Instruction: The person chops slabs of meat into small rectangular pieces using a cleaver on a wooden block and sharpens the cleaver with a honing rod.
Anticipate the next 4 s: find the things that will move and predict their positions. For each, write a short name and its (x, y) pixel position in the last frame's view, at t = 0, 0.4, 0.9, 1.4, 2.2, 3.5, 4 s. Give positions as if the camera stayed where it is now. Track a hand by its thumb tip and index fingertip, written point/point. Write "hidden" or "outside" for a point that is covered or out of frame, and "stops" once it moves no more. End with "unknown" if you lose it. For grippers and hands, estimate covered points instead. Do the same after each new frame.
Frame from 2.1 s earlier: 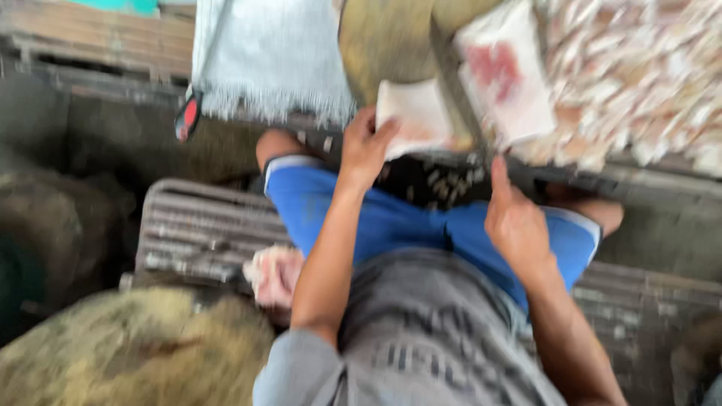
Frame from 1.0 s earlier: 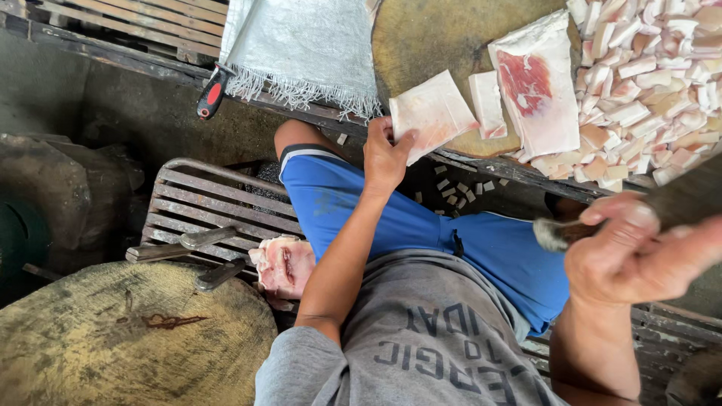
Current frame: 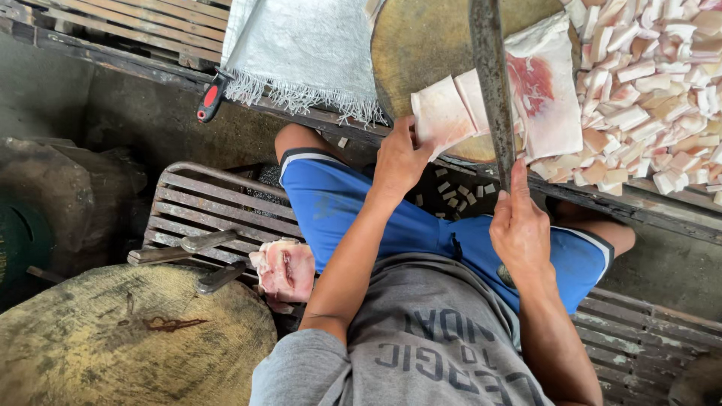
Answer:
long steel cleaver: (496, 101) (453, 123) (456, 129) (523, 137) (582, 137) (567, 119) (599, 109)
pale slab of pork fat: (442, 115) (436, 117) (440, 120) (471, 98) (452, 77) hidden hidden
pork slab with red meat patch: (544, 88) (544, 88) (544, 88) (544, 88) (544, 88) (466, 119) (466, 122)
left hand: (433, 141)/(414, 121) (431, 140)/(408, 121) (434, 142)/(413, 123) (461, 96)/(465, 65) (493, 123)/(512, 98) (441, 121)/(429, 102) (437, 128)/(426, 112)
right hand: (503, 199)/(522, 161) (481, 207)/(487, 170) (480, 211)/(486, 169) (517, 214)/(540, 176) (551, 213)/(587, 182) (549, 216)/(579, 183) (575, 217)/(619, 179)

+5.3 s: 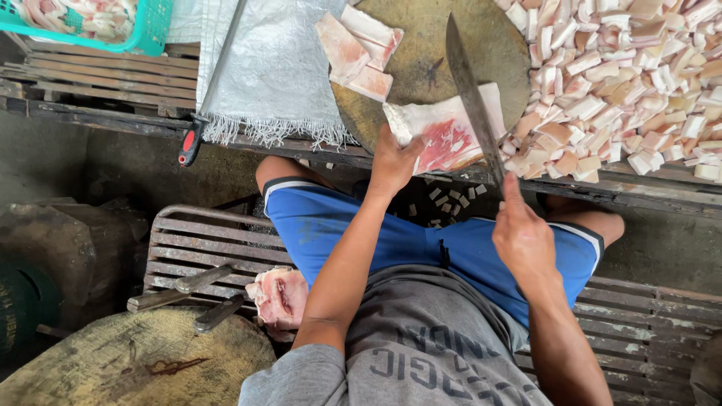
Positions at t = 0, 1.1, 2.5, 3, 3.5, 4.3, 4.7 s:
long steel cleaver: (479, 122) (498, 111) (484, 106) (454, 132) (445, 155) (562, 129) (572, 143)
pork slab with red meat patch: (442, 133) (452, 136) (443, 136) (435, 140) (432, 151) (495, 121) (487, 132)
left hand: (423, 136)/(412, 123) (436, 143)/(413, 134) (424, 141)/(409, 133) (424, 144)/(402, 135) (423, 146)/(403, 135) (454, 116)/(488, 111) (435, 140)/(530, 120)
right hand: (503, 208)/(514, 172) (509, 212)/(525, 176) (499, 205)/(513, 169) (484, 220)/(493, 181) (470, 237)/(472, 211) (539, 208)/(576, 164) (542, 213)/(578, 182)

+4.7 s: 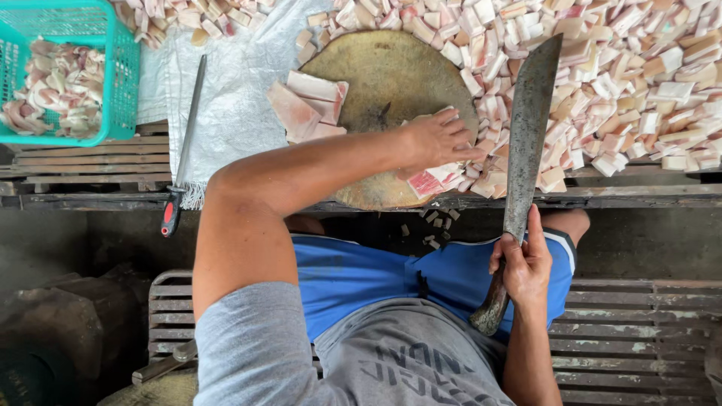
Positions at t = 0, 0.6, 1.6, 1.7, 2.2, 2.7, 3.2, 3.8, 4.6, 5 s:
long steel cleaver: (525, 169) (474, 143) (414, 152) (391, 124) (234, 204) (199, 202) (591, 141) (359, 206) (442, 212) (465, 164)
honing rod with red and black handle: (187, 141) (187, 141) (187, 141) (187, 141) (204, 126) (216, 168) (369, 201) (405, 160) (438, 151) (402, 201)
pork slab with red meat patch: (438, 171) (428, 153) hidden hidden hidden hidden hidden hidden hidden hidden
left hand: (396, 179)/(482, 151) (410, 151)/(425, 131) (260, 139)/(260, 135) (227, 147)/(225, 143) (189, 182)/(175, 177) (211, 244)/(213, 250) (328, 269)/(329, 262) (372, 228)/(375, 227) (388, 224)/(380, 222) (349, 269)/(349, 264)
right hand: (506, 238)/(536, 205) (467, 218)/(490, 178) (406, 255)/(409, 250) (392, 249)/(394, 240) (264, 232)/(269, 224) (294, 232)/(296, 219) (539, 200)/(543, 197) (438, 261)/(445, 251) (460, 264)/(467, 259) (529, 211)/(541, 195)

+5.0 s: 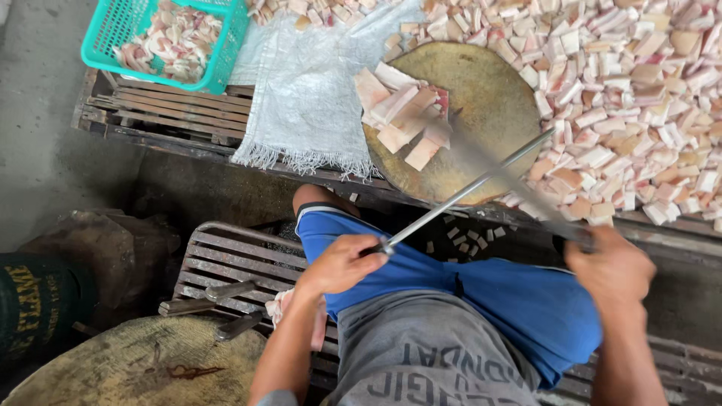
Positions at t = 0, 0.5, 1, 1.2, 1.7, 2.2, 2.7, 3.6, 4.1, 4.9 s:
long steel cleaver: (513, 183) (495, 208) (588, 203) (686, 240) (379, 179) (673, 219) (446, 181) (462, 156) (454, 157) (521, 178)
honing rod with red and black handle: (449, 203) (510, 166) (453, 209) (535, 209) (502, 165) (547, 215) (364, 124) (332, 114) stops
wide pale pork strip: (371, 89) (371, 89) (371, 89) (371, 89) (371, 89) (371, 89) (371, 89) (367, 87) (363, 67) (475, 172)
left hand: (388, 255)/(388, 251) (436, 221)/(430, 218) (386, 255)/(389, 251) (428, 251)/(430, 246) (422, 230)/(415, 238) (440, 246)/(436, 240) (345, 175)/(342, 185) (371, 96)/(355, 97) (361, 72)/(353, 62) (449, 195)/(460, 159)
right hand: (571, 238)/(586, 225) (483, 278)/(491, 274) (597, 238)/(613, 229) (635, 245)/(650, 243) (476, 235)/(485, 227) (613, 232)/(629, 229) (457, 267)/(463, 265) (451, 223)/(444, 220) (451, 213)/(446, 212) (522, 244)/(540, 213)

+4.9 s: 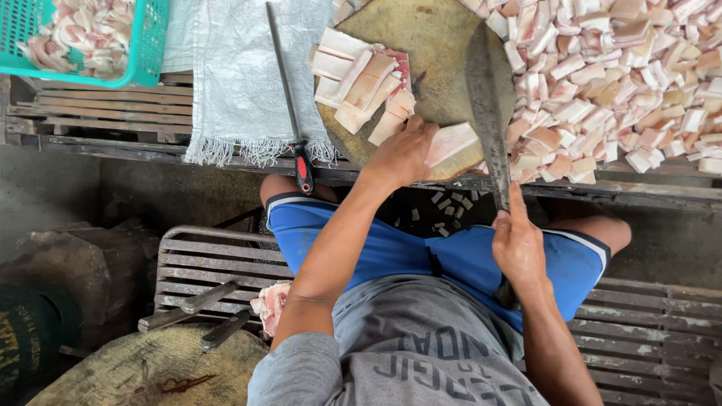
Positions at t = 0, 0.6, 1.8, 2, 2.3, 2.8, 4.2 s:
long steel cleaver: (494, 147) (571, 114) (509, 155) (506, 119) (635, 132) (662, 155) (470, 148)
left hand: (423, 174)/(430, 133) (426, 175)/(437, 138) (433, 168)/(444, 152) (428, 162)/(443, 150) (427, 161)/(446, 148) (430, 161)/(443, 148) (450, 166)/(441, 146)
right hand: (503, 216)/(517, 181) (551, 212)/(573, 192) (514, 215)/(520, 178) (529, 216)/(538, 179) (559, 212)/(578, 203) (587, 221)/(631, 198) (500, 236)/(502, 195)

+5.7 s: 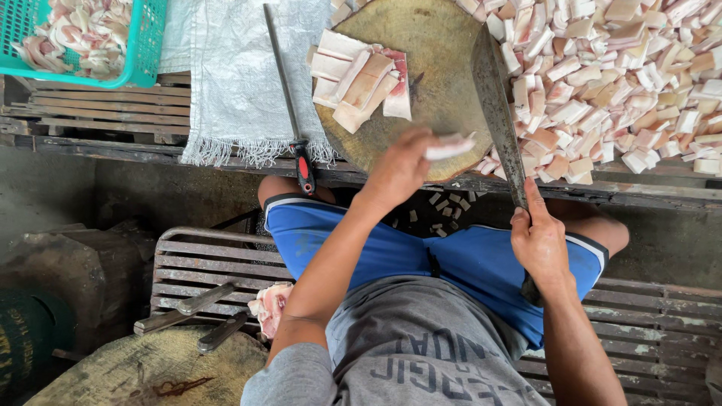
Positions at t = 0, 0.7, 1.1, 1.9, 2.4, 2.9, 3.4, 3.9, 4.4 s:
long steel cleaver: (504, 141) (461, 148) (627, 139) (461, 142) (450, 146) (473, 175) (492, 141) (457, 145) (457, 172)
pork strip with red meat: (397, 87) (397, 87) (397, 87) (397, 87) (397, 87) (391, 78) (420, 143) (380, 176) (332, 189)
left hand: (432, 159)/(441, 139) (418, 177)/(418, 157) (429, 172)/(428, 154) (435, 167)/(432, 148) (414, 155)/(402, 135) (407, 103)/(377, 82) (408, 152)/(410, 128) (384, 176)/(369, 156) (344, 183)/(339, 160)
right hand: (521, 211)/(531, 177) (497, 234)/(499, 197) (565, 234)/(608, 217) (494, 233)/(495, 193) (488, 237)/(492, 198) (504, 258)/(512, 221) (516, 216)/(522, 184) (498, 225)/(499, 194) (525, 206)/(492, 180)

